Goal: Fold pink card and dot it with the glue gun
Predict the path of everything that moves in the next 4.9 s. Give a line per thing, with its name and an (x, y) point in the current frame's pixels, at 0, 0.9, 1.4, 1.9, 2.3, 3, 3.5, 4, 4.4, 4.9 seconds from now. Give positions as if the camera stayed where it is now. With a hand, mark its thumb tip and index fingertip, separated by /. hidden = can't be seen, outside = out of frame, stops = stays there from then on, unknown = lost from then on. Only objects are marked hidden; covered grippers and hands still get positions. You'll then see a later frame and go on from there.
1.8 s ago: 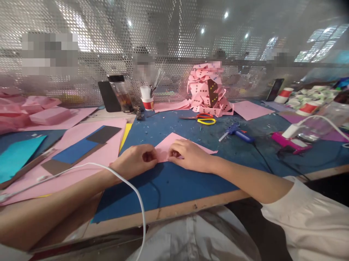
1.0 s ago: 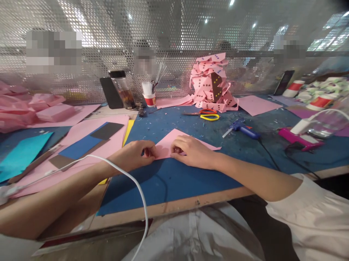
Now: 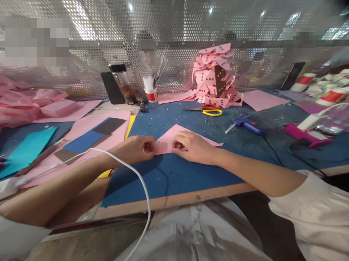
left hand: (152, 154)/(153, 154) (144, 154)/(145, 156) (141, 154)/(142, 156) (137, 156)/(139, 157) (138, 154)/(139, 157) (137, 155)/(138, 158) (137, 155)/(138, 157) (140, 155)/(140, 154) (141, 155)/(139, 154) (138, 156)/(137, 155)

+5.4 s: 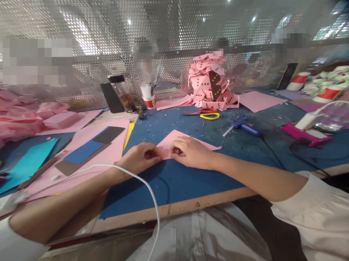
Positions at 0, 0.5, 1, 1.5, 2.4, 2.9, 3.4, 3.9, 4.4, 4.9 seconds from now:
left hand: (163, 158)/(158, 159) (169, 156)/(158, 159) (166, 157)/(158, 159) (159, 157)/(160, 158) (155, 158)/(157, 157) (149, 160)/(153, 156) (144, 164)/(151, 158) (159, 162)/(162, 162) (159, 158)/(162, 160) (160, 158)/(164, 159)
right hand: (174, 154)/(174, 155) (172, 155)/(175, 154) (175, 155)/(175, 155) (179, 154)/(175, 155) (186, 154)/(176, 156) (194, 153)/(180, 154) (197, 151)/(180, 154) (186, 152)/(184, 154) (180, 153)/(180, 154) (178, 154)/(179, 154)

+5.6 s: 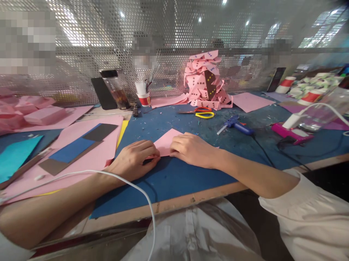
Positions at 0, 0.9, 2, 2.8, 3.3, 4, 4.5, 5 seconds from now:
pink card folded into a triangle: (167, 142) (173, 143) (175, 142) (175, 143) (174, 145) (173, 144) stops
right hand: (171, 154)/(174, 153) (191, 151)/(190, 154) (199, 149)/(199, 151) (199, 148)/(201, 151) (200, 150)/(202, 153) (199, 146)/(202, 149) (197, 148)/(202, 151) (194, 150)/(198, 151)

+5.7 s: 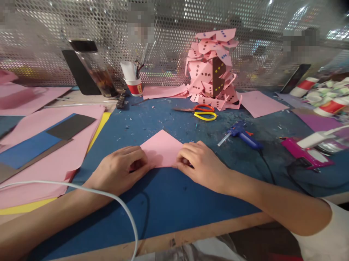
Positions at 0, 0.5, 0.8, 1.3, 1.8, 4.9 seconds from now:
left hand: (151, 162)/(142, 169) (151, 162)/(144, 166) (150, 162)/(144, 164) (145, 163)/(136, 165) (132, 166)/(126, 166) (136, 165)/(130, 163)
right hand: (175, 163)/(182, 165) (176, 162)/(185, 163) (179, 161)/(186, 163) (182, 161)/(188, 163) stops

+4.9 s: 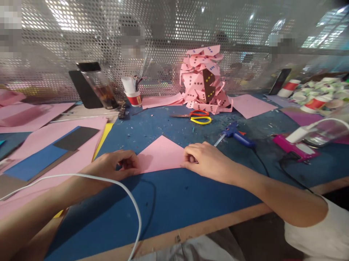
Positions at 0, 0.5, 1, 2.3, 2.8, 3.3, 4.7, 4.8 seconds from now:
right hand: (183, 163)/(190, 164) (191, 163)/(197, 163) (197, 163)/(205, 163) (202, 163)/(213, 162) (202, 164)/(213, 163) (202, 163)/(213, 163) (193, 157)/(197, 158) (182, 158)/(184, 161)

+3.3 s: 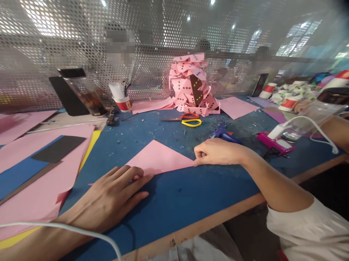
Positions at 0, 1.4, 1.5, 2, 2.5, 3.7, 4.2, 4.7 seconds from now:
left hand: (144, 193)/(154, 176) (154, 188)/(157, 177) (154, 187)/(157, 177) (153, 189)/(159, 176) (152, 189)/(160, 174) (152, 188)/(162, 174) stops
right hand: (194, 165)/(205, 163) (184, 159)/(188, 160) (174, 161)/(176, 163) (165, 169)/(165, 169) (167, 169)/(168, 168) (176, 166)/(177, 167) (187, 164)/(187, 166) (195, 163)/(194, 164)

